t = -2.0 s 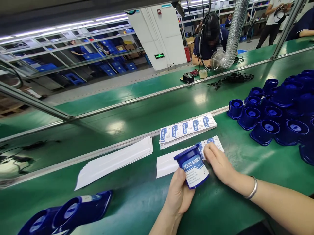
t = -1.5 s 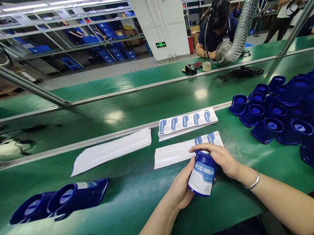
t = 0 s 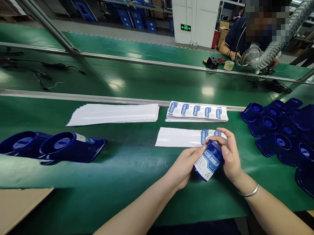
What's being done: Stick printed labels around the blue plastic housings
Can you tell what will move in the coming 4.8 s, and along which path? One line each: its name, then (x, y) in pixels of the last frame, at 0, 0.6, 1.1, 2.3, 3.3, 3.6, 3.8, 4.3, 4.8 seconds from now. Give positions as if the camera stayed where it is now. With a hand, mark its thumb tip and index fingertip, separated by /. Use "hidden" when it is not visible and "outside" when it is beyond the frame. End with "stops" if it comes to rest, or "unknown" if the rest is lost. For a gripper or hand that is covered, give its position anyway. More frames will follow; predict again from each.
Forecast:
blue plastic housing: (209, 161) (210, 156) (212, 154) (213, 159) (205, 149) (210, 147) (214, 149) (122, 156) (87, 150)
blue and white printed label: (207, 164) (207, 159) (210, 157) (209, 164) (201, 149) (208, 147) (214, 150) (156, 146) (96, 142)
left hand: (208, 145)/(215, 151) (221, 172)/(213, 151) (205, 143)/(211, 148) (207, 146)/(212, 146) (211, 153)/(196, 134) (211, 160)/(204, 136) (212, 170)/(208, 136) (128, 146)/(117, 132) (187, 148)/(185, 125)
right hand: (222, 147)/(218, 132) (215, 143)/(220, 127) (224, 139)/(220, 127) (232, 149)/(228, 129) (218, 143)/(219, 129) (223, 136)/(221, 126) (226, 136)/(220, 128) (218, 137)/(213, 131) (207, 135)/(206, 129)

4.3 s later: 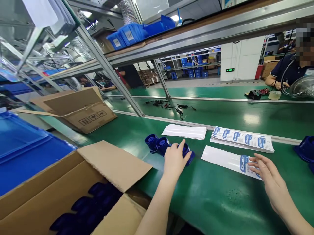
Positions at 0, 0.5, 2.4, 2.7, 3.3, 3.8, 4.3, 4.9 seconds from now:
blue plastic housing: (186, 154) (174, 145) stops
blue and white printed label: (207, 152) (178, 143) stops
blue plastic housing: hidden hidden (313, 176) (273, 168) (231, 160) (233, 160) stops
blue and white printed label: hidden hidden (276, 160) (231, 171) (254, 161) (252, 167) (250, 169) (249, 167)
left hand: (189, 150)/(185, 139) (227, 164)/(226, 143) unknown
right hand: (260, 161)/(255, 155) (248, 158)/(247, 152) (288, 194)/(284, 181) (242, 184)/(240, 179) (257, 159)/(260, 152) (248, 167)/(256, 169) (245, 168)/(253, 172) (242, 167)/(247, 167)

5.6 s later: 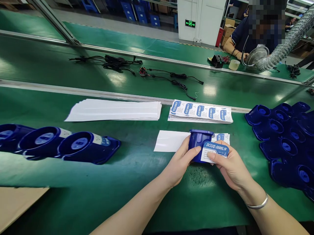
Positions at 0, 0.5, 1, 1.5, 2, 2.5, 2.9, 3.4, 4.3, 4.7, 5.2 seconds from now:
blue plastic housing: (200, 146) (200, 146) (199, 147) (200, 147) (199, 148) (199, 146) (194, 142) (200, 149) (205, 152) (213, 169) (211, 169)
blue and white printed label: (214, 152) (215, 153) (214, 153) (215, 153) (213, 154) (218, 151) (211, 149) (210, 156) (205, 158) (212, 174) (209, 177)
left hand: (201, 144)/(202, 134) (201, 144)/(201, 132) (201, 144)/(200, 133) (201, 145)/(200, 132) (202, 143)/(200, 133) (211, 160)/(194, 129) (204, 148)/(196, 133) (207, 155)/(200, 138) (198, 152)/(206, 147) (210, 152)/(218, 154) (216, 160)/(218, 156)
right hand: (208, 154)/(211, 149) (209, 154)/(213, 152) (208, 154)/(213, 152) (209, 154)/(211, 148) (208, 156)/(211, 153) (218, 148)/(215, 147) (224, 144)/(222, 147) (223, 147)/(229, 163) (231, 137)/(218, 132) (227, 149)/(208, 143) (221, 154)/(207, 142)

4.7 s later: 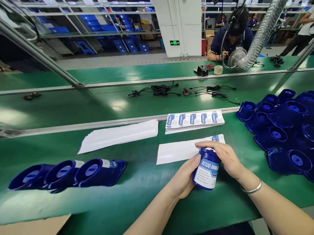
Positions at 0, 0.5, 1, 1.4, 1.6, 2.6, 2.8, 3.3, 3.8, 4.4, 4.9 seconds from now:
blue plastic housing: (207, 169) (205, 170) (205, 166) (204, 164) (205, 165) (207, 160) (207, 161) (206, 159) (207, 158) (208, 158) (207, 155)
blue and white printed label: (206, 174) (205, 178) (204, 171) (202, 168) (203, 168) (205, 163) (205, 165) (204, 162) (205, 160) (206, 161) (206, 157)
left hand: (201, 154)/(212, 155) (209, 161)/(214, 157) (215, 171)/(210, 161) (202, 152)/(211, 153) (202, 151)/(210, 152) (198, 149)/(206, 150) (201, 151)/(207, 151) (214, 168)/(207, 149) (199, 149)/(206, 147) (201, 151)/(205, 147) (212, 165)/(205, 145)
right hand: (214, 149)/(198, 147) (210, 154)/(198, 147) (208, 152)/(204, 135) (214, 149)/(210, 131) (217, 149)/(212, 131) (220, 143)/(217, 126) (219, 146)/(217, 128) (218, 144)/(217, 126) (218, 140)/(217, 125) (219, 141)/(218, 125) (220, 139)/(218, 124)

